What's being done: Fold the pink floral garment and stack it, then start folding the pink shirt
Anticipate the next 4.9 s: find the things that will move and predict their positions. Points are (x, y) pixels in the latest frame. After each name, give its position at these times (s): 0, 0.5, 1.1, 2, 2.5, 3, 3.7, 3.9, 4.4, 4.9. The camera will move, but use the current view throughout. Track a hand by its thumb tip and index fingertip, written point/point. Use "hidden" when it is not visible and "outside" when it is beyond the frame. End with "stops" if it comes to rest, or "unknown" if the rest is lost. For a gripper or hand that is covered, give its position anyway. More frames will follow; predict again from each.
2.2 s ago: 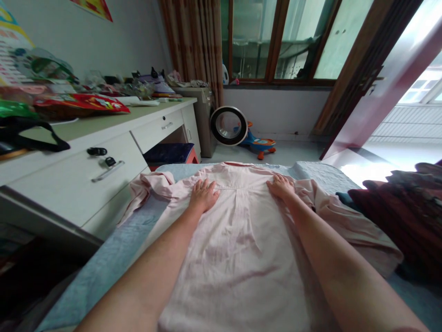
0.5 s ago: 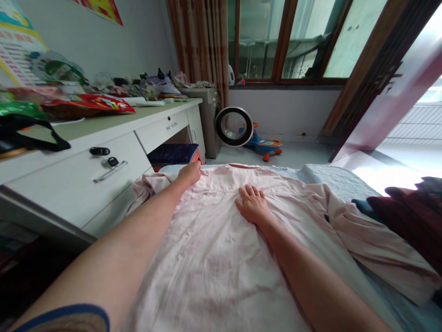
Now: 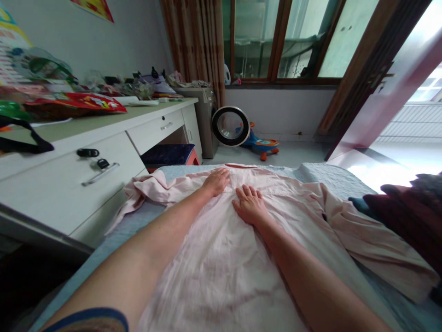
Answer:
light pink shirt: (228, 238) (229, 239) (228, 239) (231, 240) (229, 245) (230, 244) (239, 248) (239, 249) (245, 262) (239, 268)
right hand: (234, 201)/(236, 190) (233, 201)/(236, 191) (234, 201)/(236, 190) (234, 201)/(236, 191) (235, 199)/(237, 192) (236, 201)/(238, 190) (277, 213)/(283, 199) (275, 232)/(275, 215) (292, 265)/(291, 239) (303, 310)/(295, 273)

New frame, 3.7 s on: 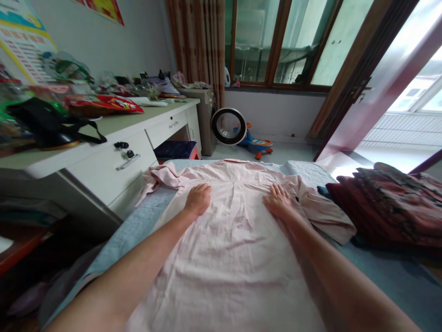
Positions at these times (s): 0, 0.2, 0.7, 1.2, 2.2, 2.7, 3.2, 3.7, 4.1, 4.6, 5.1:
light pink shirt: (233, 221) (234, 221) (238, 228) (234, 228) (235, 230) (234, 233) (234, 231) (229, 235) (226, 231) stops
left hand: (209, 194)/(212, 189) (213, 206)/(213, 196) (218, 227)/(217, 211) (215, 252)/(215, 231) (231, 297)/(234, 264) (197, 285)/(196, 254) (227, 273)/(230, 248) (256, 256)/(250, 230) (278, 250)/(280, 222) (276, 234)/(271, 214) (281, 214)/(280, 211)
right hand: (264, 197)/(269, 187) (261, 209)/(262, 198) (271, 229)/(272, 214) (274, 252)/(272, 233) (286, 285)/(285, 258) (316, 289)/(317, 267) (336, 247)/(339, 234) (293, 252)/(286, 227) (327, 275)/(319, 255) (330, 276)/(331, 271) unknown

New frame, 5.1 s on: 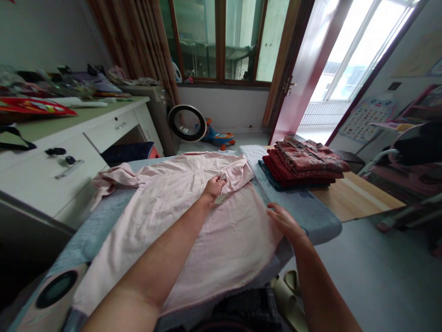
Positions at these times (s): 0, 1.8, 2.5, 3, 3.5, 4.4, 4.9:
light pink shirt: (185, 203) (184, 209) (187, 214) (188, 205) (186, 205) (178, 211) (177, 214)
left hand: (227, 182)/(228, 181) (164, 193)/(147, 183) (202, 189)/(202, 189) (182, 171)/(187, 172) (181, 168)/(181, 167) (219, 232)/(217, 213) (223, 237)/(224, 228)

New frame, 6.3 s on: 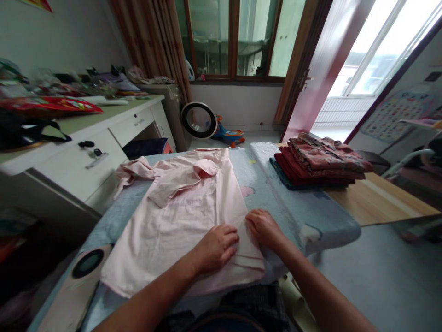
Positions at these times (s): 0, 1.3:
left hand: (234, 250)/(240, 241) (207, 170)/(198, 155)
right hand: (247, 221)/(244, 225) (226, 179)/(226, 172)

